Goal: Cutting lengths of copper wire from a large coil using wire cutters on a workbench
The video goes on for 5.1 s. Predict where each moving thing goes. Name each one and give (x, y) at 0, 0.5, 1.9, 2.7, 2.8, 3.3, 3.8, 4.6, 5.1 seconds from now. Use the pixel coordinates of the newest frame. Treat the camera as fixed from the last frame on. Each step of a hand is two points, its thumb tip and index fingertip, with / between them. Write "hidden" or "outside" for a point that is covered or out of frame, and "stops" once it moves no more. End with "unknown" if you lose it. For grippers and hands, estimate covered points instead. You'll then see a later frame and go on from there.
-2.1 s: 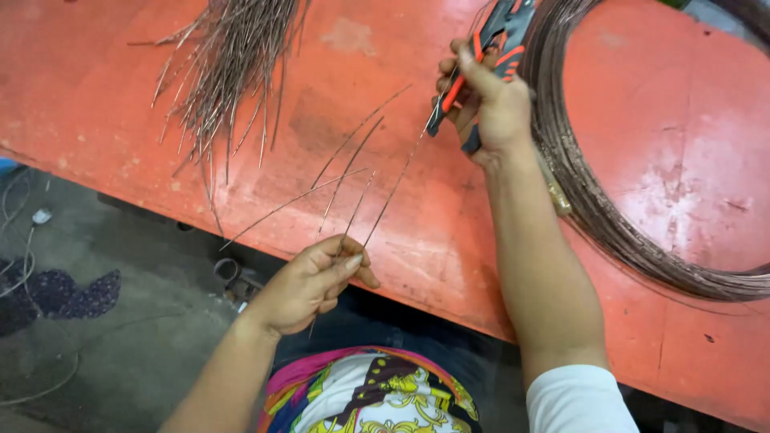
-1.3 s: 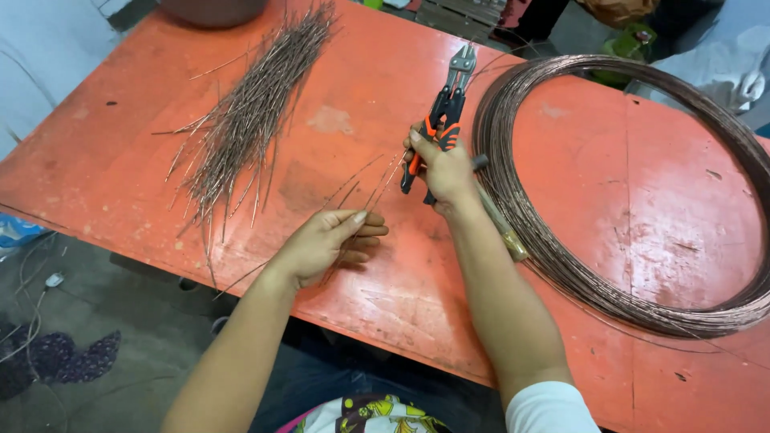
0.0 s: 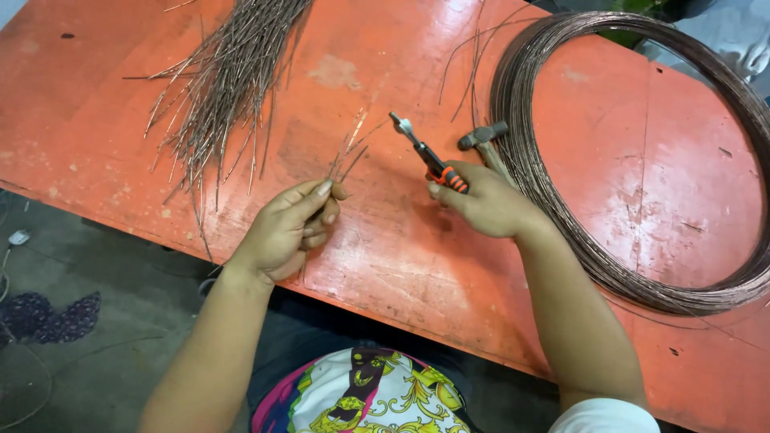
orange and black wire cutters: (431, 159) (390, 158) (388, 158) (388, 160) (387, 158) (386, 157) (388, 145) stops
short copper measuring wire: (333, 171) (322, 181) (323, 177) (319, 176) (320, 177) (320, 175) (283, 107) (372, 61) (362, 57)
long copper wire strand: (367, 111) (371, 84) (376, 71) (375, 72) (376, 72) (375, 73) (401, 40) (408, 16) (394, 24)
left hand: (326, 186)/(346, 190) (316, 200)/(337, 201) (315, 195)/(336, 198) (312, 195)/(332, 200) (311, 194)/(330, 199) (312, 192)/(331, 196) (277, 127)/(301, 129) (373, 69)/(371, 94) (360, 66)/(368, 78)
right hand: (429, 191)/(432, 188) (392, 191)/(405, 201) (389, 189)/(401, 201) (391, 188)/(399, 198) (390, 187)/(401, 194) (387, 192)/(395, 203) (388, 180)/(392, 173) (388, 164)/(401, 170) (404, 169)/(412, 167)

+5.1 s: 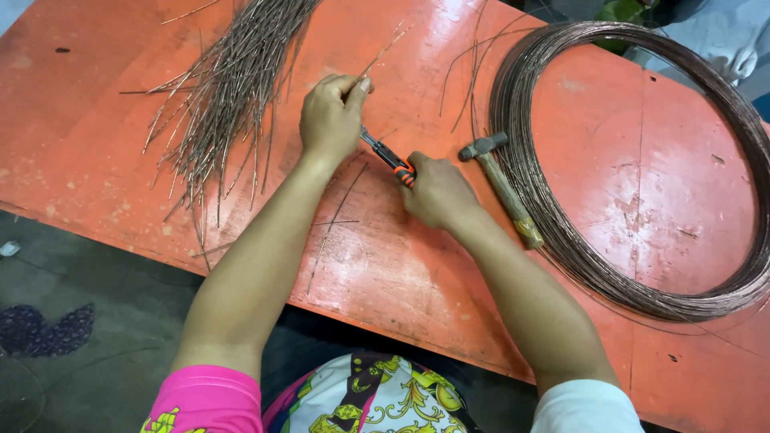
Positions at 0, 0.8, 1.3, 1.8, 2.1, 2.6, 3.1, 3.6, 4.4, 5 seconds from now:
orange and black wire cutters: (387, 155) (429, 106) (425, 114) (424, 123) (424, 123) (419, 125) (421, 127) (398, 129) (398, 142) (459, 104)
short copper measuring wire: (365, 72) (326, 125) (332, 107) (353, 108) (352, 109) (349, 114) (347, 116) (347, 44) (382, 71) (356, 66)
long copper wire strand: (397, 42) (401, 58) (407, 52) (418, 53) (418, 55) (414, 55) (423, 39) (423, 39) (421, 30) (417, 37)
left hand: (363, 81)/(370, 92) (335, 146)/(342, 152) (332, 116)/(348, 130) (354, 119)/(366, 134) (352, 121)/(364, 136) (346, 127)/(358, 139) (342, 131)/(355, 142) (340, 67)/(348, 86) (380, 92)/(375, 102) (357, 95)/(356, 107)
right hand: (407, 183)/(414, 180) (421, 129)/(422, 133) (413, 141)/(418, 150) (417, 145)/(421, 140) (415, 144)/(421, 140) (418, 143)/(420, 150) (418, 146)/(420, 151) (400, 162)/(407, 157) (406, 167)/(413, 160) (447, 123)/(447, 126)

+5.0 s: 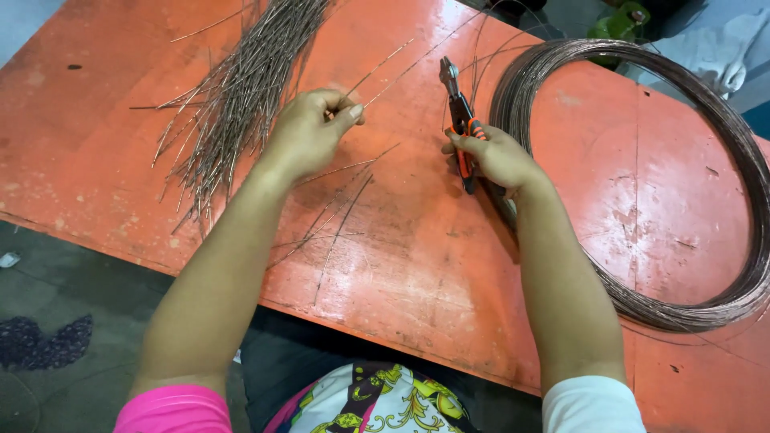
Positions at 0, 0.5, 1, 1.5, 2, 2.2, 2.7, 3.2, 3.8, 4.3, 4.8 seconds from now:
orange and black wire cutters: (461, 118) (452, 113) (450, 115) (435, 128) (432, 135) (432, 135) (430, 138) (425, 139) (412, 140) (419, 147) (423, 150)
short copper measuring wire: (361, 82) (325, 122) (310, 135) (342, 121) (357, 127) (356, 127) (355, 127) (352, 127) (367, 66) (396, 84) (398, 83)
long copper wire strand: (423, 57) (399, 77) (389, 93) (418, 72) (424, 72) (425, 71) (424, 73) (421, 74) (434, 57) (449, 56) (442, 50)
left hand: (362, 109)/(361, 120) (320, 154)/(321, 161) (310, 164)/(311, 170) (335, 132)/(342, 149) (353, 138)/(365, 153) (350, 141)/(362, 154) (349, 139)/(362, 155) (345, 142)/(358, 158) (367, 85)/(376, 89) (406, 98)/(388, 113) (406, 97)/(400, 113)
right hand: (449, 136)/(448, 139) (442, 133)/(443, 136) (438, 138)/(441, 145) (423, 152)/(430, 162) (421, 158)/(427, 152) (422, 157)/(429, 151) (423, 160)/(424, 157) (418, 159)/(422, 158) (411, 169)/(423, 174) (420, 178)/(428, 175) (429, 176)/(444, 182)

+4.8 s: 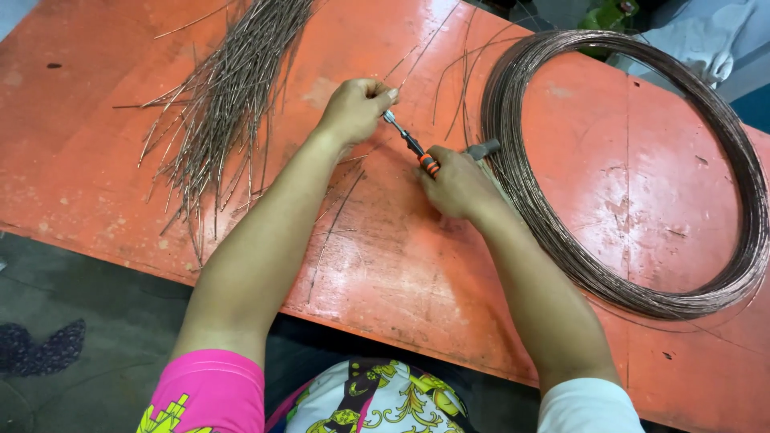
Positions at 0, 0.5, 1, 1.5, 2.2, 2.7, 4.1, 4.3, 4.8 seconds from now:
orange and black wire cutters: (413, 144) (435, 125) (439, 115) (437, 115) (423, 122) (422, 124) (410, 132) (405, 132) (411, 141)
short copper measuring wire: (386, 77) (346, 59) (307, 122) (300, 140) (339, 126) (354, 123) (334, 89) (359, 76) (391, 73)
long copper wire strand: (430, 42) (388, 40) (379, 79) (377, 95) (404, 65) (412, 54) (422, 60) (422, 60) (435, 54)
left hand: (394, 91)/(389, 108) (349, 86)/(349, 103) (305, 155)/(310, 159) (305, 168)/(307, 173) (334, 140)/(352, 150) (346, 135)/(363, 142) (326, 116)/(341, 123) (343, 93)/(356, 100) (400, 81)/(393, 98)
right hand: (420, 171)/(435, 176) (427, 147)/(435, 155) (426, 135)/(429, 141) (420, 137)/(426, 152) (411, 150)/(417, 158) (412, 154)/(414, 159) (406, 167)/(408, 163) (403, 165)/(416, 171) (410, 170)/(419, 169)

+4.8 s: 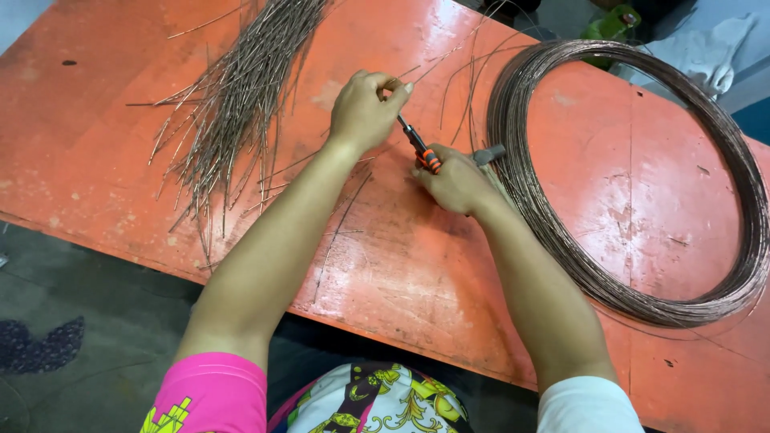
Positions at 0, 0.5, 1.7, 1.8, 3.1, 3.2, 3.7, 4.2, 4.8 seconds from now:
orange and black wire cutters: (417, 143) (408, 152) (445, 128) (444, 128) (432, 132) (428, 133) (438, 131) (436, 128) (429, 133)
short copper measuring wire: (399, 76) (386, 88) (330, 120) (328, 120) (362, 120) stops
long copper wire strand: (443, 58) (431, 50) (406, 86) (404, 87) (431, 73) stops
left hand: (408, 84)/(401, 100) (392, 106)/(389, 110) (335, 152)/(334, 152) (333, 153)/(332, 154) (356, 126)/(364, 131) (359, 125)/(368, 130) (353, 127)/(363, 129) (355, 129)/(365, 132) (361, 127)/(370, 131)
right hand: (415, 172)/(424, 171) (410, 179)/(415, 174) (435, 151)/(439, 163) (436, 152)/(440, 164) (425, 160)/(431, 170) (423, 164)/(426, 169) (424, 159)/(429, 164) (426, 156)/(429, 166) (421, 160)/(426, 171)

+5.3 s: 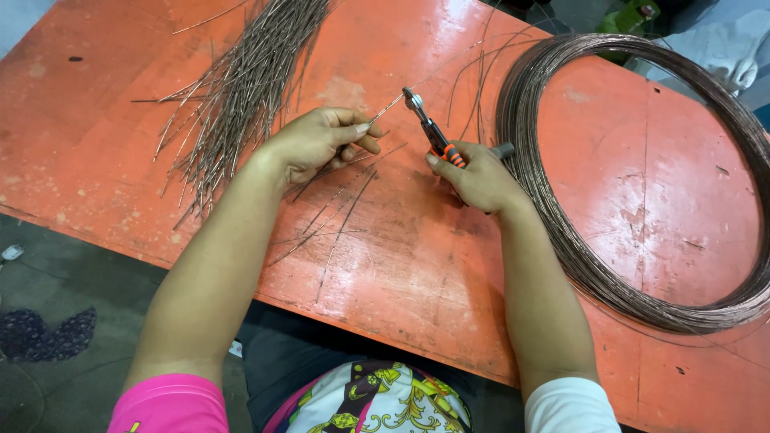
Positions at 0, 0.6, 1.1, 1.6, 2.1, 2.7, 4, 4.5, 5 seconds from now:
orange and black wire cutters: (434, 135) (440, 133) (437, 133) (435, 134) (435, 129) (426, 138) (478, 108) (495, 102) (480, 107)
short copper measuring wire: (372, 119) (377, 113) (375, 115) (369, 113) (370, 112) (382, 70) (342, 95) (397, 148) (419, 119)
long copper wire strand: (439, 67) (448, 60) (444, 63) (441, 65) (442, 66) (442, 63) (392, 79) hidden hidden
left hand: (365, 129)/(375, 132) (369, 124)/(378, 125) (366, 127)/(379, 126) (357, 126)/(371, 123) (356, 126)/(371, 121) (390, 82)/(388, 81) (366, 128)/(366, 121) (384, 170)/(387, 155) (416, 124)/(421, 133)
right hand: (427, 163)/(434, 174) (426, 150)/(427, 169) (427, 154)/(427, 167) (429, 156)/(425, 165) (429, 158)/(430, 155) (424, 167)/(434, 163) (458, 124)/(455, 119) (477, 117)/(465, 105) (471, 119)/(449, 114)

